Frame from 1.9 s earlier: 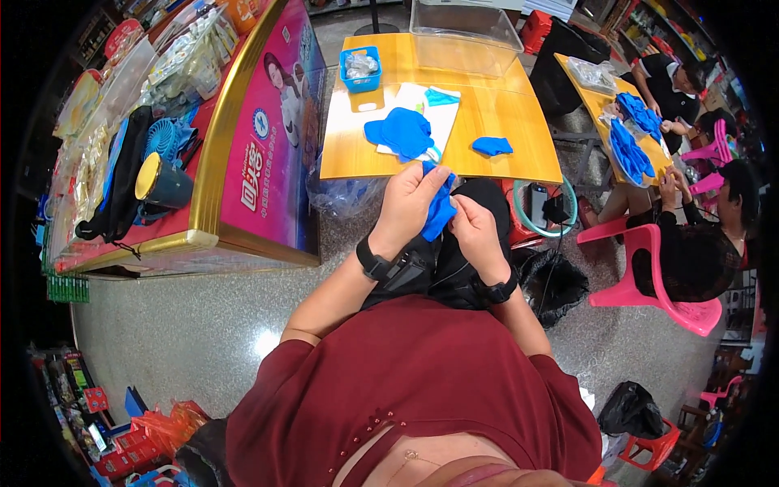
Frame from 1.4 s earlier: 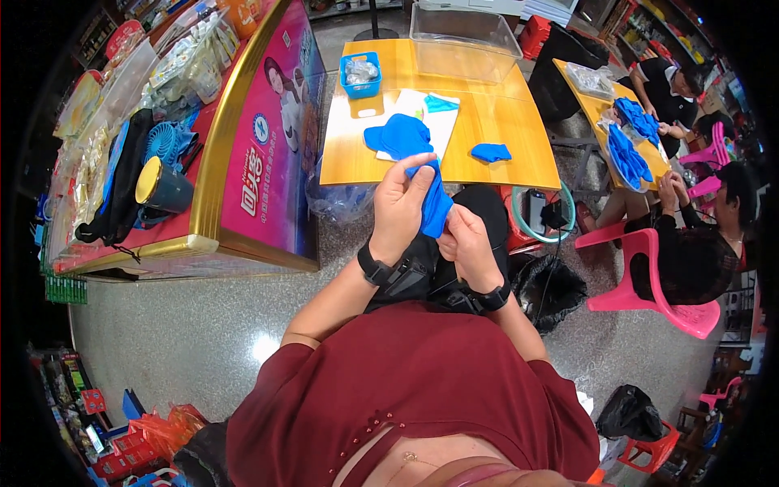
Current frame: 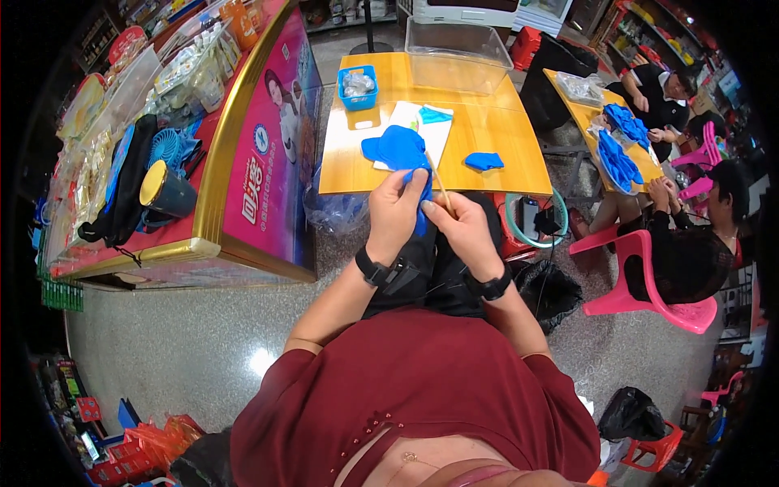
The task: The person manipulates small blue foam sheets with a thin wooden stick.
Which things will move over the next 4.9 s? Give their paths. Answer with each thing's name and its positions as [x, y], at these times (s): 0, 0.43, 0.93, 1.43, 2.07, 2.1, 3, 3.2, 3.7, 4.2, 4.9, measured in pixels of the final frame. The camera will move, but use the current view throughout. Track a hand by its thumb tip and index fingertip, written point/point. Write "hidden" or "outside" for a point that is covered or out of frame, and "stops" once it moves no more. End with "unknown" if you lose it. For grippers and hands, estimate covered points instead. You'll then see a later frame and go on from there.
thin wooden stick: [439, 185] [447, 184] [425, 203] [475, 219] [466, 152] [460, 154] [432, 186] [438, 168] [450, 174] [438, 170] [433, 179]
small blue sheet: [421, 197] [422, 196] [420, 207] [448, 202] [484, 157] stops
small blue sheet: [403, 146] [403, 146] [403, 146] [403, 146] [405, 146] [405, 146] [407, 163] [412, 182] [413, 180] [417, 189] [412, 182]
left hand: [420, 173]/[425, 178] [417, 169]/[426, 178] [425, 174]/[429, 187] [410, 170]/[413, 179] [405, 172]/[403, 162] [404, 171]/[401, 163] [408, 172]/[398, 162] [403, 167]/[397, 157] [414, 171]/[403, 158] [410, 169]/[405, 157] [411, 175]/[401, 150]
right hand: [427, 207]/[431, 208] [429, 205]/[429, 202] [416, 220]/[422, 226] [460, 210]/[465, 217] [462, 164]/[469, 156] [450, 165]/[456, 157] [419, 159]/[421, 165] [418, 170]/[420, 171] [424, 177]/[438, 174] [421, 179]/[425, 181] [417, 188]/[420, 187]

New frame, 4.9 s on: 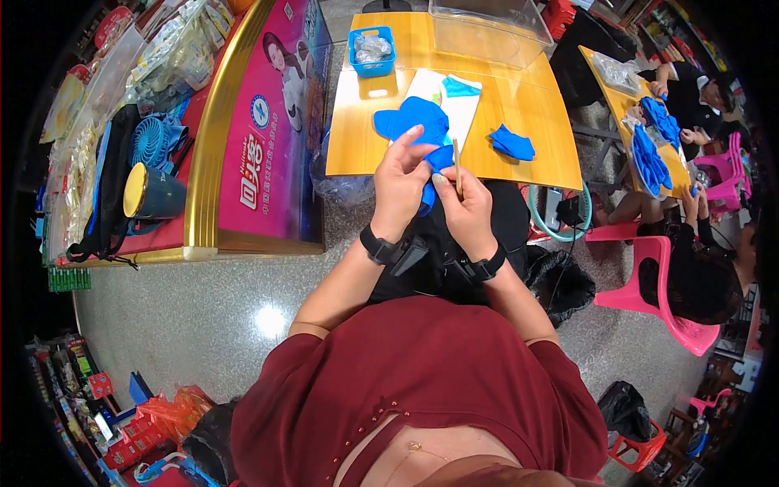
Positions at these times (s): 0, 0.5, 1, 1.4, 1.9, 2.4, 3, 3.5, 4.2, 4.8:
thin wooden stick: [458, 170] [479, 169] [463, 167] [468, 167] [467, 180] [482, 163] [485, 159] [440, 182] [443, 197] [451, 198]
small blue sheet: [433, 174] [451, 188] [434, 185] [438, 173] [438, 167] [436, 187] [438, 176] [412, 157] [426, 173] [445, 193]
left hand: [432, 163]/[421, 132] [437, 171]/[448, 145] [450, 176]/[450, 156] [433, 173]/[438, 148] [428, 169]/[408, 137] [433, 172]/[455, 159] [438, 174]/[439, 172] [399, 150]/[415, 159] [440, 179]/[435, 190] [447, 187]/[449, 187]
right hand: [439, 180]/[442, 178] [459, 170]/[455, 172] [451, 176]/[453, 168] [451, 180]/[454, 170] [440, 188]/[444, 183] [452, 173]/[446, 175] [456, 166]/[457, 177] [448, 197]/[442, 200] [446, 208]/[442, 207] [448, 206]/[443, 213]

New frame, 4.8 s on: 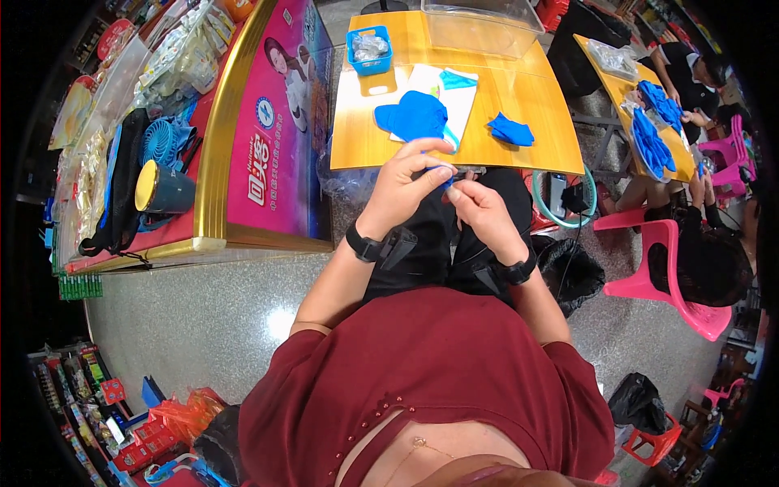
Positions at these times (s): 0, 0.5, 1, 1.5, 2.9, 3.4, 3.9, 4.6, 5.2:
thin wooden stick: [452, 184] [458, 184] hidden hidden hidden hidden hidden [445, 219] [458, 204]
small blue sheet: [446, 178] [446, 160] [452, 167] [442, 190] [446, 190] [448, 190] [441, 193] [426, 202] [434, 213]
left hand: [446, 171]/[449, 172] [430, 151]/[425, 125] [443, 177]/[435, 178] [444, 155]/[439, 164] [441, 152]/[440, 145] [438, 147]/[440, 147] [449, 159]/[443, 171] [443, 161]/[446, 183] [428, 175]/[431, 186]
right hand: [450, 192]/[445, 200] [460, 189]/[455, 188] [465, 187]/[454, 190] [463, 191]/[450, 194] [460, 196]/[448, 194] [469, 187]/[454, 197] [452, 193]/[441, 195] [452, 225]/[451, 230] [467, 211]/[457, 227]

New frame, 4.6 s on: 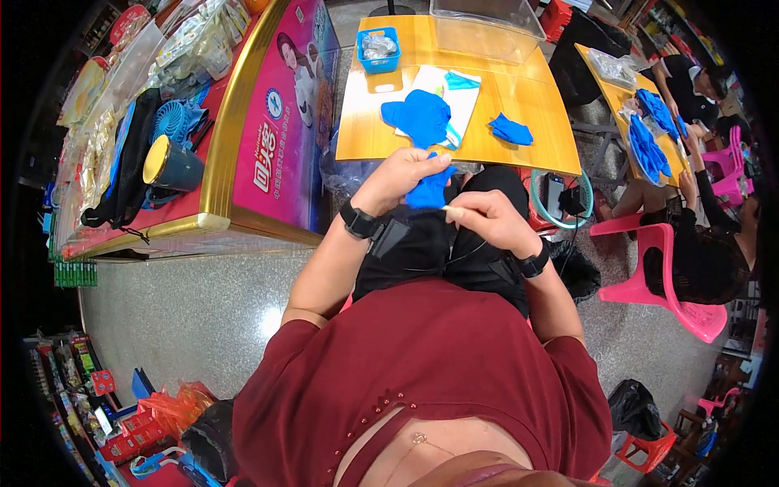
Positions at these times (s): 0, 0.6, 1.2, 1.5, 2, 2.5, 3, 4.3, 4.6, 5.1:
thin wooden stick: [446, 208] [459, 191] [498, 185] [482, 176] [522, 165] [512, 129] [502, 102] [451, 112] [450, 122] [426, 115]
small blue sheet: [428, 187] [436, 189] [431, 179] [436, 173] [501, 128] [515, 115] [522, 107] stops
left hand: [445, 152]/[447, 173] [432, 161]/[433, 173] [417, 151]/[436, 170] [409, 145]/[430, 155] [448, 167]/[449, 166] [438, 166]/[439, 169] [432, 165]/[433, 167] [417, 129]/[413, 127] [413, 137]/[409, 132] [415, 123]/[413, 122]
right hand: [453, 213]/[451, 219] [468, 198]/[458, 214] [488, 208]/[479, 219] [459, 199]/[462, 209] [510, 146]/[511, 159] [516, 130]/[532, 128] [501, 117]/[510, 112] [442, 125]/[449, 133] [436, 132]/[441, 138] [420, 134]/[428, 134]

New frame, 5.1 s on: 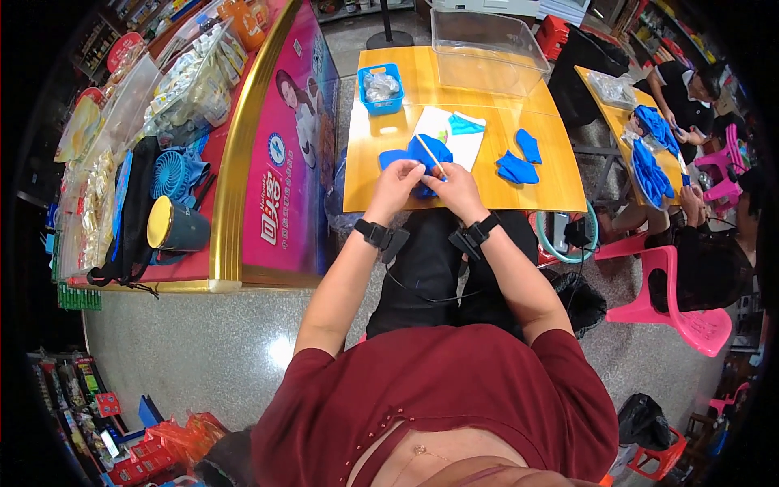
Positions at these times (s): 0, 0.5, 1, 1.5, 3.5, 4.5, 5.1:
thin wooden stick: [432, 158] [449, 168] [470, 139] [447, 155] [476, 159] [466, 168] [471, 159]
small blue sheet: [422, 168] [419, 169] [403, 157] [426, 157] [440, 155] [436, 182] [452, 193]
small blue sheet: [435, 151] [433, 154] [457, 142] stops
left hand: [421, 168]/[419, 166] [410, 166]/[416, 166] [396, 154]/[391, 149] [412, 159]/[413, 154] [450, 174]/[440, 148] [441, 184]/[433, 159] [444, 173]/[448, 162]
right hand: [427, 179]/[434, 178] [430, 176]/[434, 168] [458, 155]/[464, 146] [422, 177]/[431, 173] [457, 185]/[462, 171] [455, 187]/[456, 191] [465, 175]/[464, 179]

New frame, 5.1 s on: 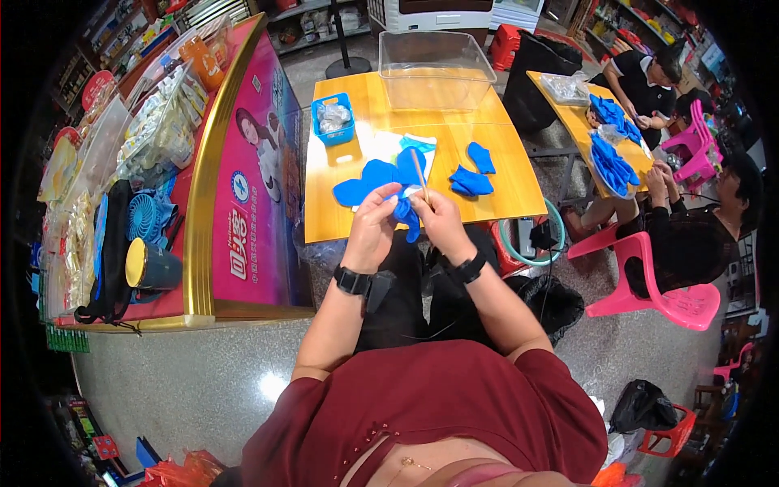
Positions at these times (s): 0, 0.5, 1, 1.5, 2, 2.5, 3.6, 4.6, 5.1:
thin wooden stick: [421, 179] [421, 189] [421, 199] [408, 210] [412, 198] [392, 220] [374, 222] [366, 245] [362, 257]
small blue sheet: [407, 214] [375, 205] [391, 228] [394, 237] [384, 226] [378, 244] [363, 220] [375, 242] [353, 266]
left hand: [395, 197]/[399, 185] [363, 198]/[362, 188] [388, 208]/[385, 196] [401, 231]/[393, 206] [375, 230]/[370, 209] [380, 229]/[373, 207] [357, 221]/[341, 199] [357, 248]/[363, 222] [337, 260]/[339, 253]
right hand: [416, 195]/[417, 199] [423, 136]/[422, 144] [401, 213]/[400, 211] [410, 222]/[407, 225] [396, 230]/[394, 230] [400, 236]/[396, 222] [379, 246]/[381, 247] [399, 242]/[396, 242] [368, 283]/[367, 282]

